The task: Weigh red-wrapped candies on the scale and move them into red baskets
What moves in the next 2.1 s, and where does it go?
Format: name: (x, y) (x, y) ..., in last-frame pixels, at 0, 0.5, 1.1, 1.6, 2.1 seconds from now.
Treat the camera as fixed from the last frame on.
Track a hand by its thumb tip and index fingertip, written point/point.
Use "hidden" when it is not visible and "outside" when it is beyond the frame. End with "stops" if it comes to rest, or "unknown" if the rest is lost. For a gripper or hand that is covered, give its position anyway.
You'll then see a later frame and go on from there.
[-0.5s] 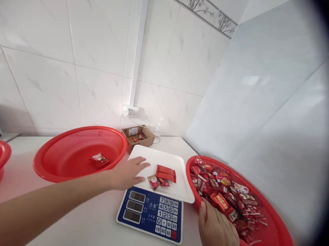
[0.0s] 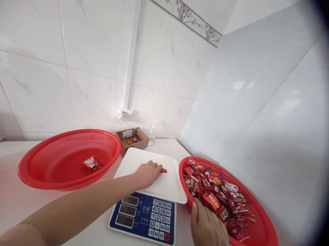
large flat red candy packets: (163, 170) (143, 150) (127, 143) (96, 161) hidden
small red candy with black and white print: (148, 171) (142, 160) (133, 182) (133, 182) hidden
left hand: (162, 175)/(161, 171) (143, 151)/(144, 151) (128, 140)/(130, 140) (129, 176)/(131, 171) (107, 154)/(113, 152)

